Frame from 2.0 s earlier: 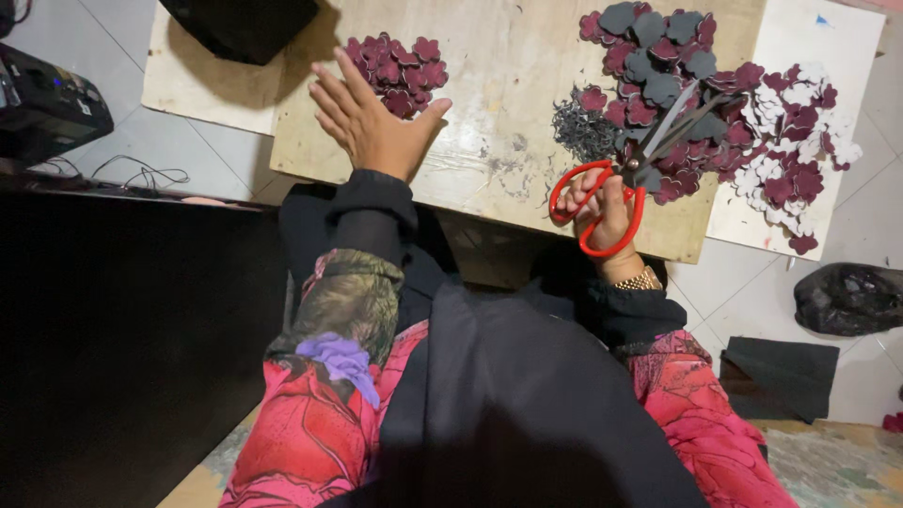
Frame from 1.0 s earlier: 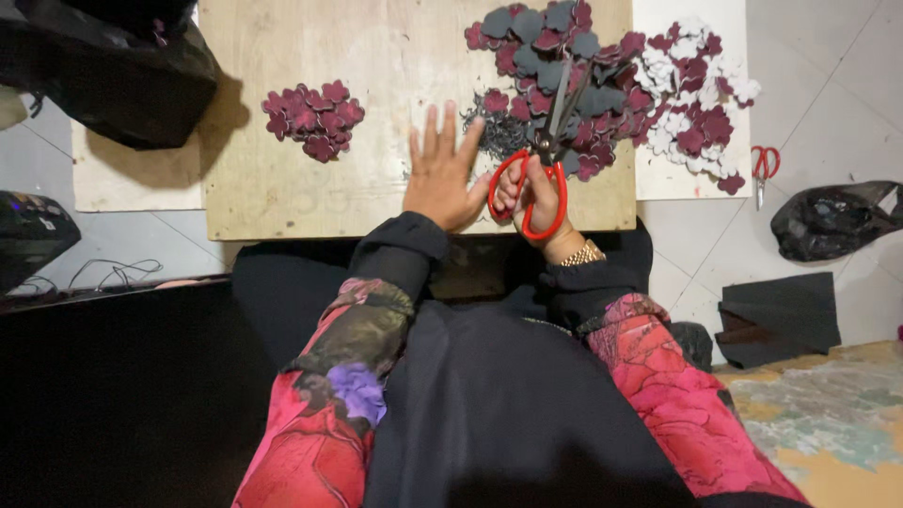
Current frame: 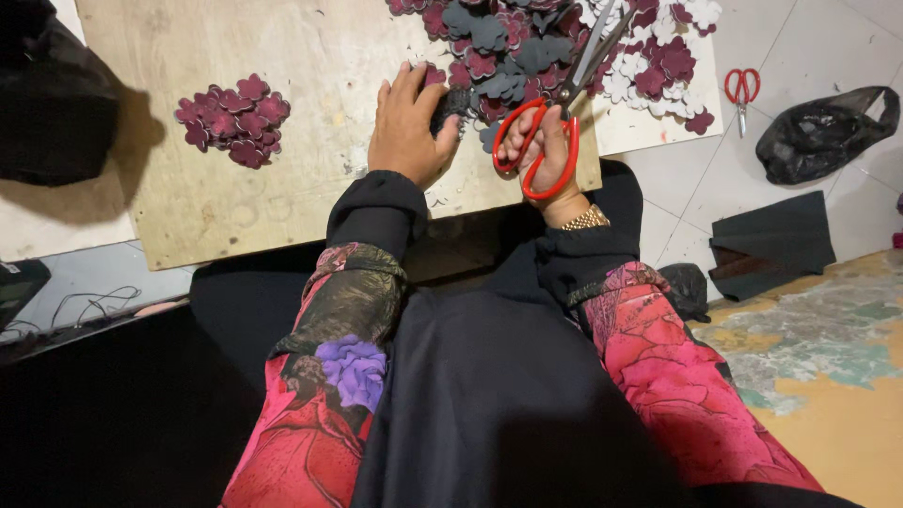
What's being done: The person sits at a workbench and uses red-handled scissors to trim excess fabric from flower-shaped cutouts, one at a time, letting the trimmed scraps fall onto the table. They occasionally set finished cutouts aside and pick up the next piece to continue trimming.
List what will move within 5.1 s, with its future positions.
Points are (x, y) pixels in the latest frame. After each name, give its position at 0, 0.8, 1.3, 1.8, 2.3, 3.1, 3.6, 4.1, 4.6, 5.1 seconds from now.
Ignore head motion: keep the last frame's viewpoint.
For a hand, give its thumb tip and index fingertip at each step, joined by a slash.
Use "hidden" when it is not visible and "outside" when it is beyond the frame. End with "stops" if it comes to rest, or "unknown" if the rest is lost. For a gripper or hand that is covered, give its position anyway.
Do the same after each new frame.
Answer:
large red-handled scissors: (563, 96) (561, 97) (561, 96) (559, 103) (554, 109) (567, 16) (567, 64) (518, 115) (478, 171) (481, 167)
maroon fabric flower cutout: (433, 76) (431, 92) (428, 92) (424, 91) (421, 91) (468, 70) (466, 96) (435, 94) (458, 114) (460, 112)
left hand: (455, 123)/(443, 86) (435, 94)/(426, 89) (423, 97)/(422, 84) (422, 96)/(421, 83) (412, 100)/(411, 85) (430, 88)/(438, 73) (443, 111)/(446, 99) (425, 115)/(415, 108) (446, 136)/(430, 123) (451, 135)/(432, 124)
right hand: (563, 101)/(525, 124) (551, 100)/(522, 125) (543, 99)/(522, 123) (534, 106)/(520, 127) (497, 122)/(500, 121) (491, 70)/(507, 53) (472, 119)/(499, 96) (470, 177)/(477, 149) (471, 232)/(451, 202) (484, 221)/(463, 209)

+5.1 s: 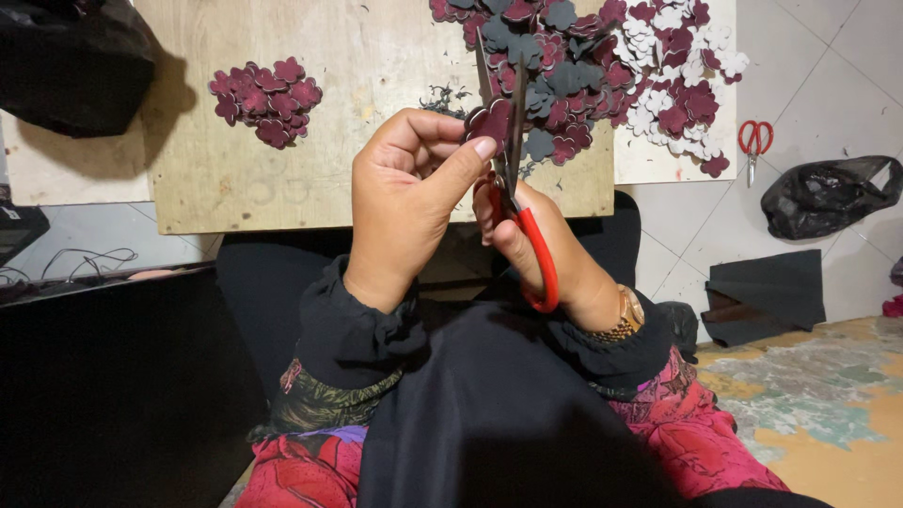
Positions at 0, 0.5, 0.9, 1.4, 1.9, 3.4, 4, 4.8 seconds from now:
maroon fabric flower cutout: (491, 126) (483, 128) (487, 148) (491, 149) (494, 161) (473, 153) (467, 143) (471, 137)
left hand: (482, 147)/(465, 134) (475, 145)/(458, 134) (483, 162)/(476, 154) (484, 155)/(480, 150) (489, 161)/(482, 162) (466, 153)/(458, 144) (459, 144)/(466, 118) (463, 144)/(433, 107)
right hand: (503, 233)/(480, 218) (503, 231)/(485, 224) (505, 255)/(474, 225) (512, 249)/(471, 211) (504, 248)/(470, 205) (503, 220)/(491, 223) (495, 243)/(466, 213) (490, 246)/(463, 211)

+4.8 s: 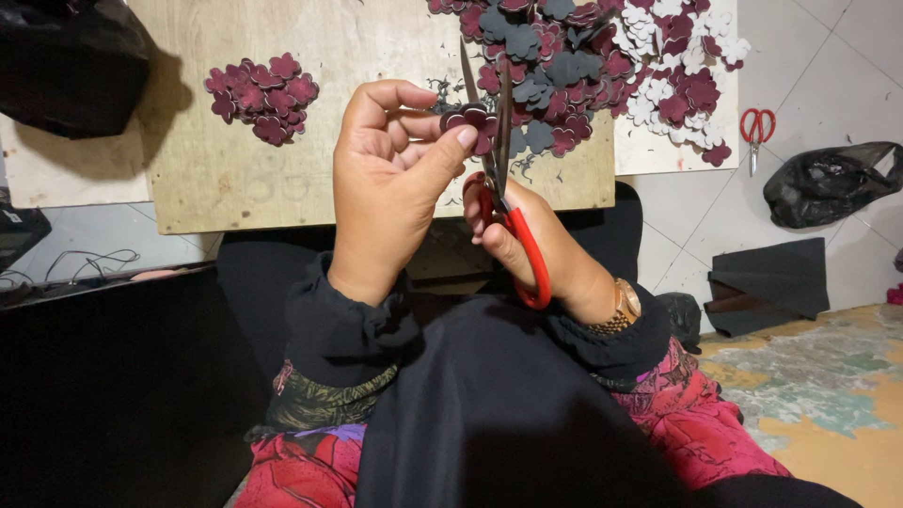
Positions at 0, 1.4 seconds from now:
maroon fabric flower cutout: (470, 128) (483, 157)
left hand: (462, 135)/(431, 99) (471, 154)/(468, 140)
right hand: (491, 238)/(464, 204) (515, 249)/(471, 218)

